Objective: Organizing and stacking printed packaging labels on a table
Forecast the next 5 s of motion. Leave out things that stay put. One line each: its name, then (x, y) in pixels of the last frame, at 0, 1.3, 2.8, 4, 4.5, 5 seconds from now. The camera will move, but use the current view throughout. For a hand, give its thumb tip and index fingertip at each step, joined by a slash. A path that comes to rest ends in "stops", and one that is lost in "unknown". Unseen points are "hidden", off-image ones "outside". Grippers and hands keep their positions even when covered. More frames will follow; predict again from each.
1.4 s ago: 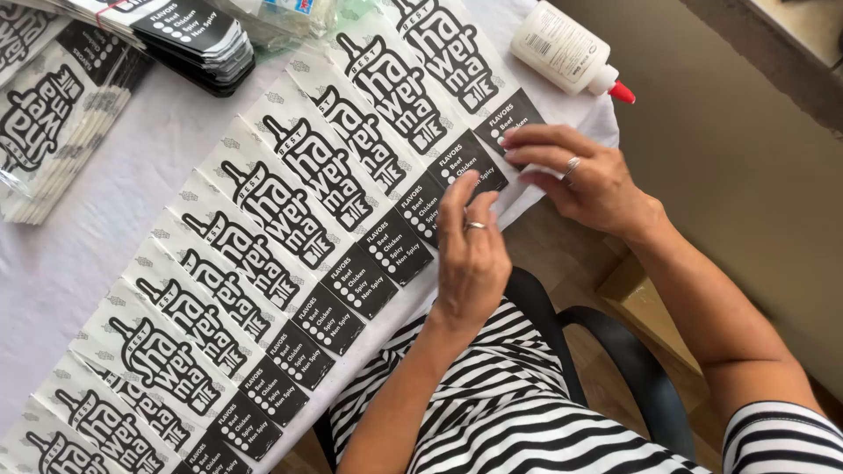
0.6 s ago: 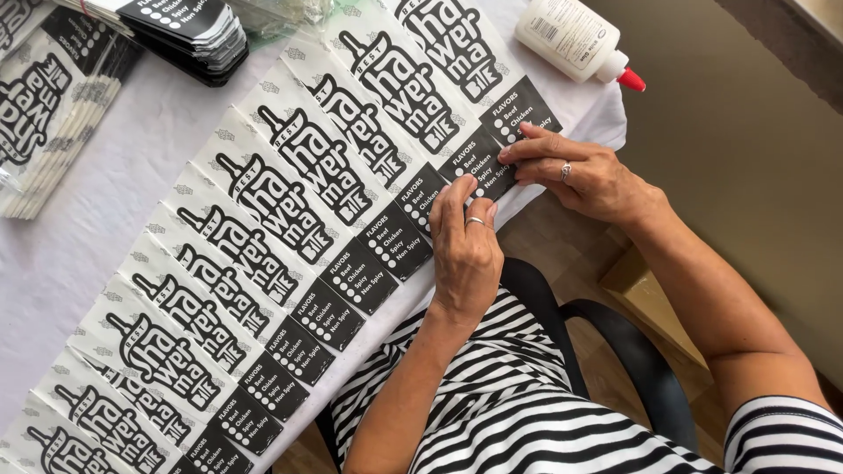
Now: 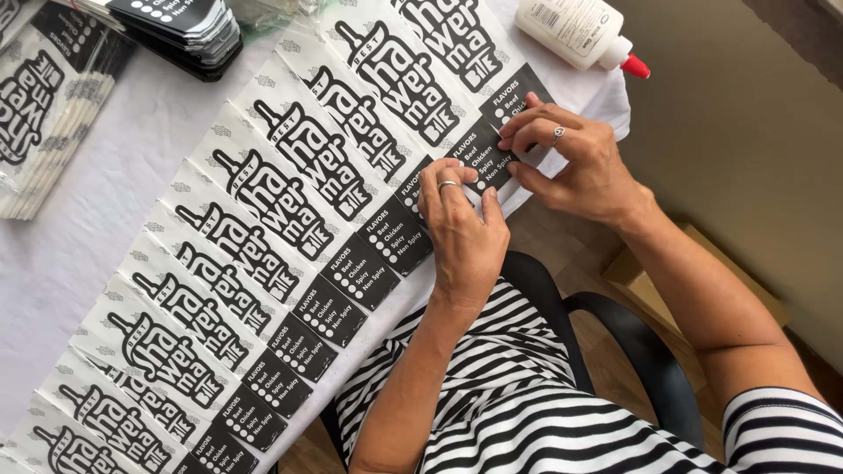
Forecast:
black and white shawarma wrapper: (414, 90) (416, 109) stops
black and white shawarma wrapper: (365, 129) (365, 129) (380, 143) stops
black and white shawarma wrapper: (325, 166) (325, 166) (325, 166) (325, 166) (338, 183) (337, 188)
left hand: (488, 191)/(476, 184) (481, 224)/(480, 214) (453, 238)/(438, 237) (423, 272)/(412, 259) (425, 283)/(417, 279) (423, 281)/(416, 280)
right hand: (502, 164)/(516, 157) (494, 170)/(495, 173) (455, 215)/(467, 205) (438, 252)/(423, 242) (437, 265)/(431, 264) (442, 262)/(436, 262)

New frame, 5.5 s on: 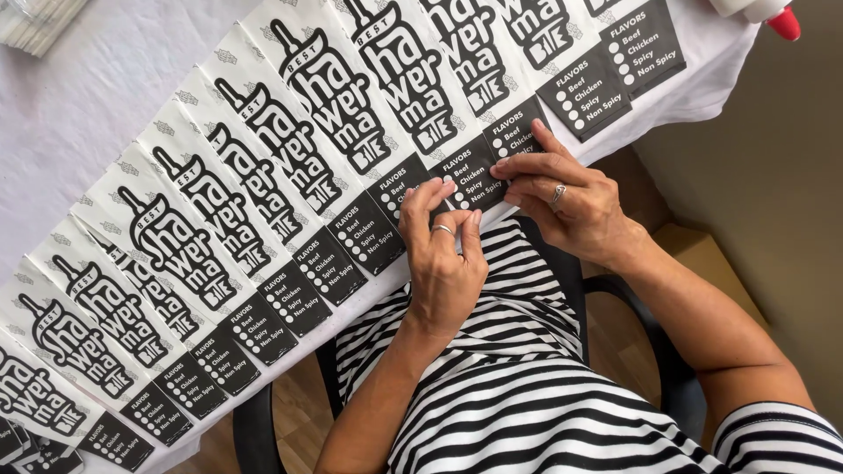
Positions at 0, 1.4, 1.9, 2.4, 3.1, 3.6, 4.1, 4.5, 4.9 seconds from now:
black and white shawarma wrapper: (415, 95) (414, 91) (401, 109) stops
black and white shawarma wrapper: (345, 116) (345, 116) (345, 116) (361, 130) (367, 137) stops
left hand: (477, 208)/(468, 218) (474, 211)/(457, 200) (451, 239)/(448, 229) (437, 255)/(430, 253) (429, 247)/(423, 249) (427, 243)/(415, 253) (442, 243)/(419, 240) (421, 255)/(421, 254) (390, 279)/(373, 268)
right hand: (504, 190)/(508, 194) (488, 182)/(502, 176) (478, 206)/(472, 198) (455, 237)/(450, 239) (451, 229)/(453, 230) (433, 227)/(445, 217) (442, 222)/(447, 219) (446, 219)/(446, 220) (386, 270)/(368, 257)

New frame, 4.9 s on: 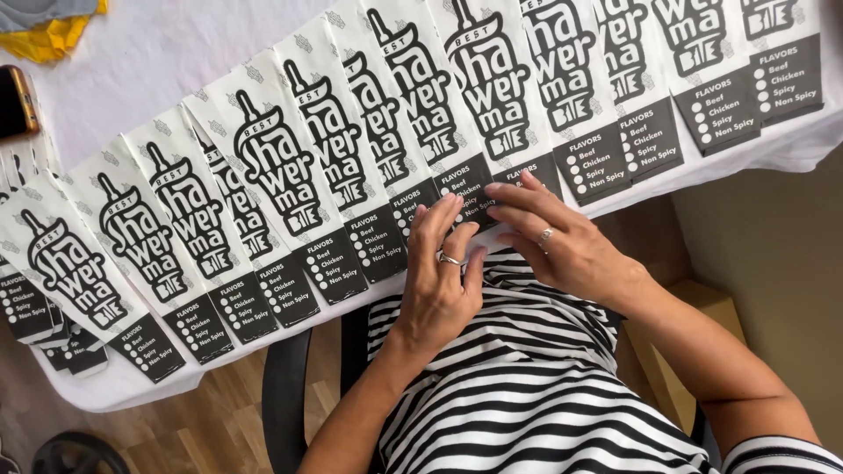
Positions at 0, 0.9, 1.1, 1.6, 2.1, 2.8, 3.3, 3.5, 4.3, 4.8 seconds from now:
black and white shawarma wrapper: (495, 100) (495, 100) (495, 100) (495, 100) (495, 100) (495, 100) (464, 89) stops
black and white shawarma wrapper: (429, 108) (438, 127) (443, 127) (444, 126) (442, 130) (437, 128) (504, 85) (486, 103) stops
black and white shawarma wrapper: (382, 136) (382, 136) (382, 136) (382, 136) (382, 136) (382, 136) (415, 120) (420, 124) (427, 130) (429, 132)
left hand: (485, 241)/(477, 225) (478, 248)/(473, 241) (480, 240)/(471, 242) (476, 236)/(462, 231) (498, 232)/(468, 222) (469, 257)/(470, 251) (493, 249)/(476, 217) (467, 255)/(457, 235) (467, 243)/(458, 251) (463, 243)/(450, 243)
right hand: (493, 228)/(484, 210) (509, 236)/(502, 238) (503, 228)/(506, 231) (482, 226)/(503, 214) (496, 220)/(502, 217) (508, 219)/(494, 222) (560, 189)/(536, 169) (492, 258)/(478, 228) (488, 230)/(497, 235) (482, 223)/(487, 222)

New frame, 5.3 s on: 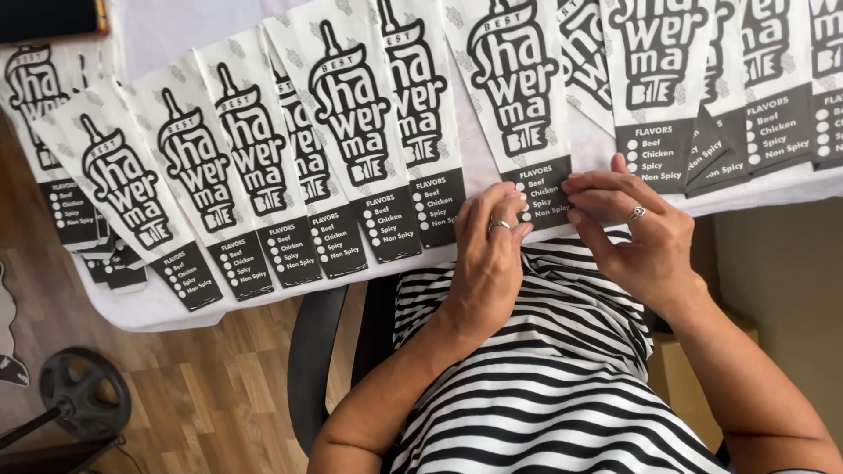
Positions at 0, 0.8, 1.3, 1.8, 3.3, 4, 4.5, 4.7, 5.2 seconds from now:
black and white shawarma wrapper: (518, 95) (538, 87) (648, 54) (648, 54) (648, 54) (648, 54) (648, 54) (709, 46) (707, 54)
black and white shawarma wrapper: (415, 112) (432, 101) (504, 94) (503, 98) (509, 95) (505, 99) (515, 95) (606, 69) (611, 66)
black and white shawarma wrapper: (358, 132) (358, 132) (358, 132) (358, 132) (358, 132) (358, 132) (363, 126) (431, 109) (483, 107)
left hand: (529, 219)/(525, 203) (545, 234)/(495, 187) (514, 242)/(509, 219) (519, 243)/(519, 240) (512, 223)/(496, 222) (517, 224)/(497, 213) (466, 200)/(426, 173) (554, 221)/(509, 172) (511, 245)/(505, 227)
right hand: (573, 205)/(571, 204) (570, 217)/(560, 181) (531, 229)/(527, 218) (557, 232)/(551, 240) (548, 208)/(550, 205) (537, 214)/(548, 200) (543, 213)/(528, 189) (640, 183)/(626, 152) (538, 233)/(532, 224)

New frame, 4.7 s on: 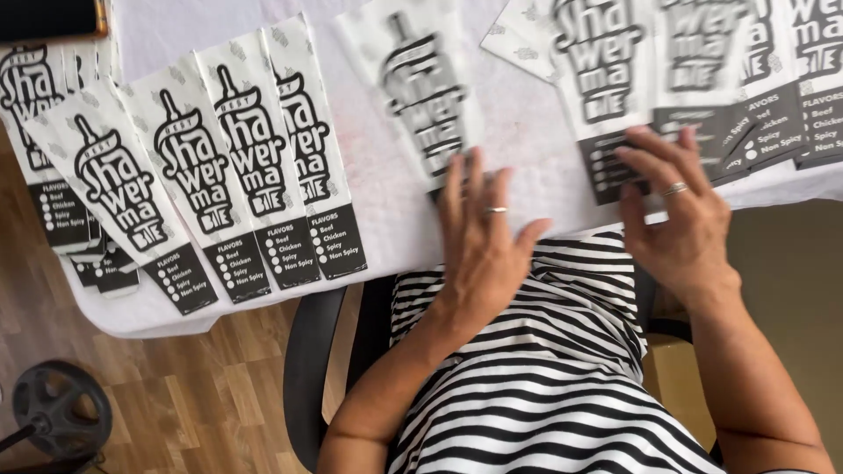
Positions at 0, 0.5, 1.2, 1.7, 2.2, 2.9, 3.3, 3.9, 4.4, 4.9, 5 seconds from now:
black and white shawarma wrapper: (429, 111) (482, 105) (488, 105) (485, 106) (463, 111) (467, 108) (578, 56) (605, 54) stops
black and white shawarma wrapper: (308, 153) (308, 153) (308, 153) (308, 153) (308, 153) (304, 151) (467, 104) (476, 107) stops
left hand: (551, 219)/(507, 171) (509, 244)/(503, 226) (505, 230)/(496, 237) (496, 227)/(484, 222) (503, 231)/(485, 206) (425, 205)/(358, 179) (586, 239)/(540, 166) (493, 244)/(492, 238) (492, 230)/(482, 240) (483, 233)/(465, 235) (480, 230)/(469, 225)
right hand: (633, 181)/(619, 150) (535, 230)/(530, 222) (533, 219)/(541, 226) (521, 217)/(534, 206) (535, 216)/(537, 205) (521, 227)/(508, 204) (617, 182)/(597, 165) (526, 232)/(525, 232) (518, 220)/(530, 230) (514, 220)/(513, 213) (515, 216)/(513, 210)

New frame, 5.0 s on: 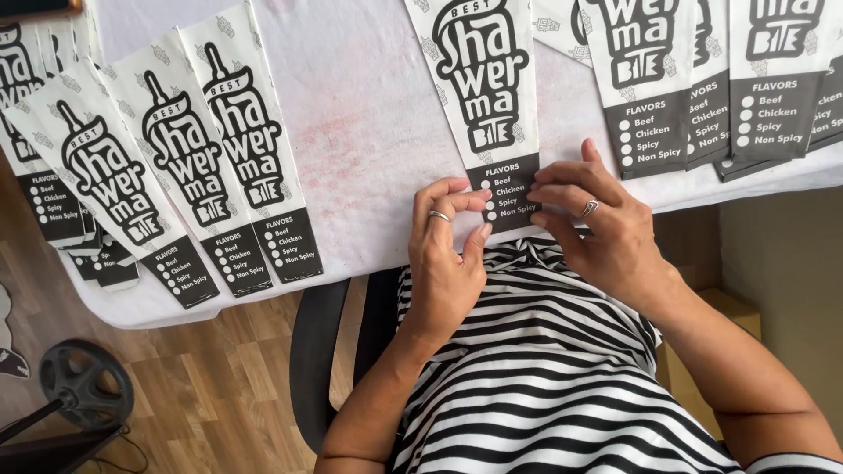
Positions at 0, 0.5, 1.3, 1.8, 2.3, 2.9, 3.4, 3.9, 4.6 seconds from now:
black and white shawarma wrapper: (486, 90) (484, 90) (602, 21) (612, 23) (612, 23) (612, 23) (612, 23) (612, 23) outside
black and white shawarma wrapper: (253, 155) (253, 155) (347, 114) (469, 75) (481, 89) (474, 89) (472, 91) (476, 80) (605, 3)
black and white shawarma wrapper: (195, 176) (195, 176) (195, 176) (195, 176) (195, 176) (195, 176) (195, 176) (195, 176) (215, 139)
black and white shawarma wrapper: (122, 198) (122, 198) (122, 198) (122, 198) (122, 198) (122, 198) (122, 198) (122, 198) (148, 174)
left hand: (491, 220)/(480, 217) (497, 228)/(479, 213) (482, 197)/(416, 164) (506, 234)/(496, 209) (501, 237)/(491, 228) (497, 224)/(473, 230) (507, 221)/(473, 215) (493, 218)/(475, 216) (281, 180)/(223, 161)
right hand: (529, 206)/(528, 199) (502, 226)/(529, 194) (620, 171)/(610, 152) (529, 238)/(527, 207) (548, 229)/(538, 220) (501, 221)/(524, 204) (514, 215)/(523, 208) (523, 204)/(524, 202) (632, 146)/(622, 122)

